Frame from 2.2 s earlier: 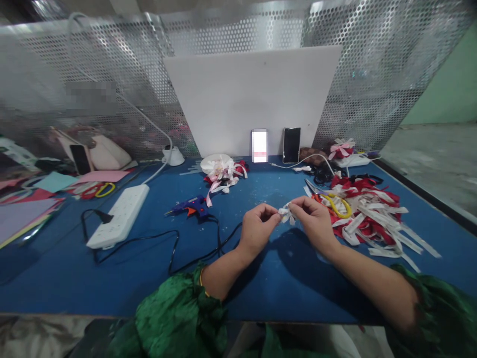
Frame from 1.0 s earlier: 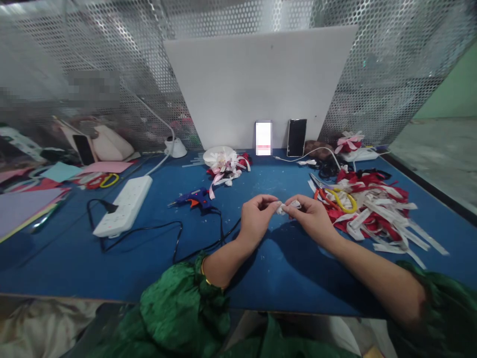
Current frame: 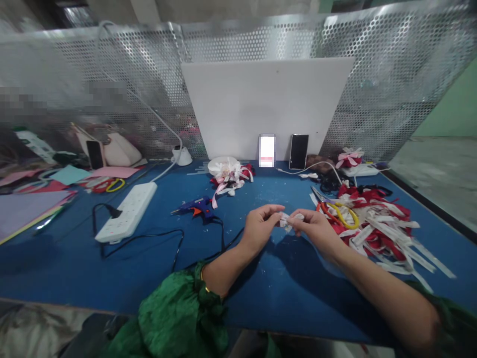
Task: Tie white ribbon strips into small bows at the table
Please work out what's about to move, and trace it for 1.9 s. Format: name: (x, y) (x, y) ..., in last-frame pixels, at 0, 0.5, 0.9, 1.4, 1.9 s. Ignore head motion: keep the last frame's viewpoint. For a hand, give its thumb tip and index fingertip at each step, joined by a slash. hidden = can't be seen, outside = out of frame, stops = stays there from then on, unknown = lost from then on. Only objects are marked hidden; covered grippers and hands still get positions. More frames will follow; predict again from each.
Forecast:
left hand: (285, 214)/(287, 211) (288, 217)/(285, 222) (286, 212)/(288, 218) (287, 214)/(286, 219) (294, 225)/(289, 232)
right hand: (288, 219)/(291, 227) (290, 216)/(292, 222) (293, 216)/(295, 222) (293, 213)/(293, 216) (291, 218)/(293, 223)

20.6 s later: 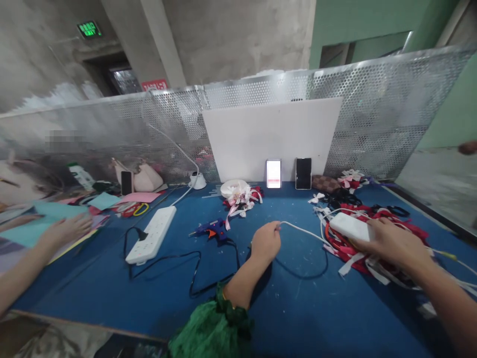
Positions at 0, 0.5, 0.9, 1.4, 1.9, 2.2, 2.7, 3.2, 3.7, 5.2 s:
white power bank: (341, 235) (316, 231) (286, 233) (277, 231) (268, 231) (275, 228) (298, 236) (377, 132) (349, 197) (359, 201)
white charging cable: (313, 235) (333, 278) (325, 276) (321, 238) (320, 236) (329, 209) (393, 187) stops
left hand: (277, 231)/(284, 225) (311, 236)/(310, 230) (279, 222)/(278, 222) (270, 215)/(279, 219) (256, 212)/(268, 217) (262, 212)/(280, 216) (277, 219)/(300, 219) (299, 230)/(308, 234) (316, 245)/(321, 251) (299, 244)/(297, 256)

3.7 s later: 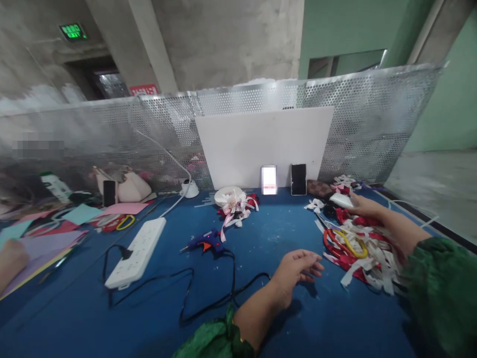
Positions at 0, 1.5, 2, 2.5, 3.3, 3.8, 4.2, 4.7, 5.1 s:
white power bank: (344, 202) (355, 206) stops
long white ribbon strip: hidden hidden (354, 232) (299, 253) (290, 216) (290, 227) (299, 254) stops
left hand: (317, 254)/(322, 260) (298, 254)/(297, 267) (300, 256)/(297, 269) (296, 246)/(290, 230) (249, 214)/(248, 222) (229, 215)/(230, 217) (305, 254)/(306, 262) (304, 257)/(304, 265) (303, 259)/(307, 261)
right hand: (349, 207)/(350, 195) (319, 242)/(320, 231) (358, 228)/(357, 231) (312, 250)/(309, 253) (341, 217)/(347, 225) (337, 225)/(339, 234) (306, 250)/(311, 261) (303, 252)/(311, 265) (306, 247)/(314, 259)

